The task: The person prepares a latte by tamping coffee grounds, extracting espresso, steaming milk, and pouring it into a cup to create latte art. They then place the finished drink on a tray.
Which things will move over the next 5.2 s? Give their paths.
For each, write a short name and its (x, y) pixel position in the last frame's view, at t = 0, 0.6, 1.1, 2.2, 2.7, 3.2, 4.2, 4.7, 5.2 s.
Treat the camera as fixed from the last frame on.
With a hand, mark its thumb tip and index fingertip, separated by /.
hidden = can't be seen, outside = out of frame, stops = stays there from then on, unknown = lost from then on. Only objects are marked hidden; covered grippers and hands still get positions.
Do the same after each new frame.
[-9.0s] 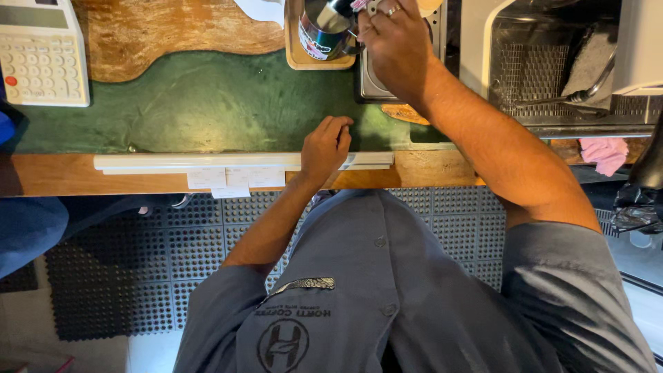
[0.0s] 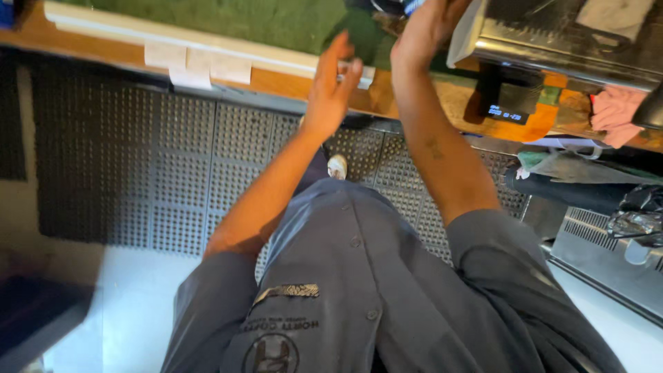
metal milk pitcher with stickers: (394, 8) (273, 56) (250, 101) (250, 101) (250, 101) (250, 101) (250, 101) (234, 117) (218, 132)
stainless steel fridge door: hidden (317, 126) (317, 126) (317, 222) (297, 206) (267, 160) hidden hidden hidden
white milk carton: hidden hidden hidden hidden (227, 168) (156, 279) (293, 263) (285, 198) (265, 175)
left hand: (357, 65)/(344, 36) (289, 54)/(284, 52) (263, 198)/(264, 193) (330, 100)/(323, 82) (236, 168)/(215, 150) (160, 295)/(135, 271) (250, 300)/(246, 291) (202, 155)/(188, 164) (210, 167)/(171, 115)
right hand: outside (364, 107)/(365, 99) (261, 154)/(261, 132) (295, 267)/(310, 241) (277, 258)/(278, 238) (227, 206)/(242, 175) (293, 281)/(332, 203) (266, 238)/(318, 166) (260, 218)/(303, 142)

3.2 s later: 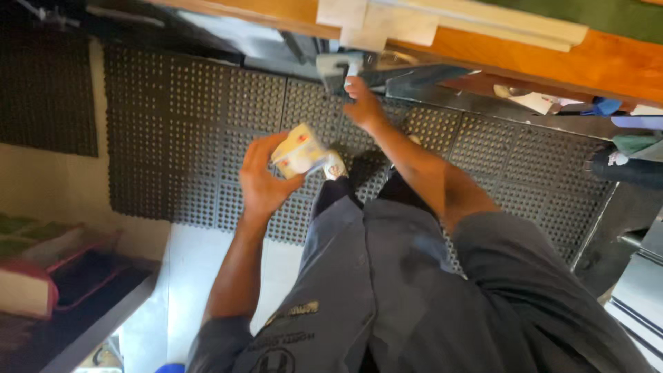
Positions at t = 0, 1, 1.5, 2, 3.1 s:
white milk carton: (298, 152) (493, 76) (482, 7) outside outside
left hand: (300, 171)/(283, 140) (473, 92)/(498, 54) outside (348, 33)/outside (361, 27)/outside
right hand: (335, 105)/(347, 75) (459, 128)/(512, 32) (448, 65)/outside (433, 52)/outside (430, 28)/outside

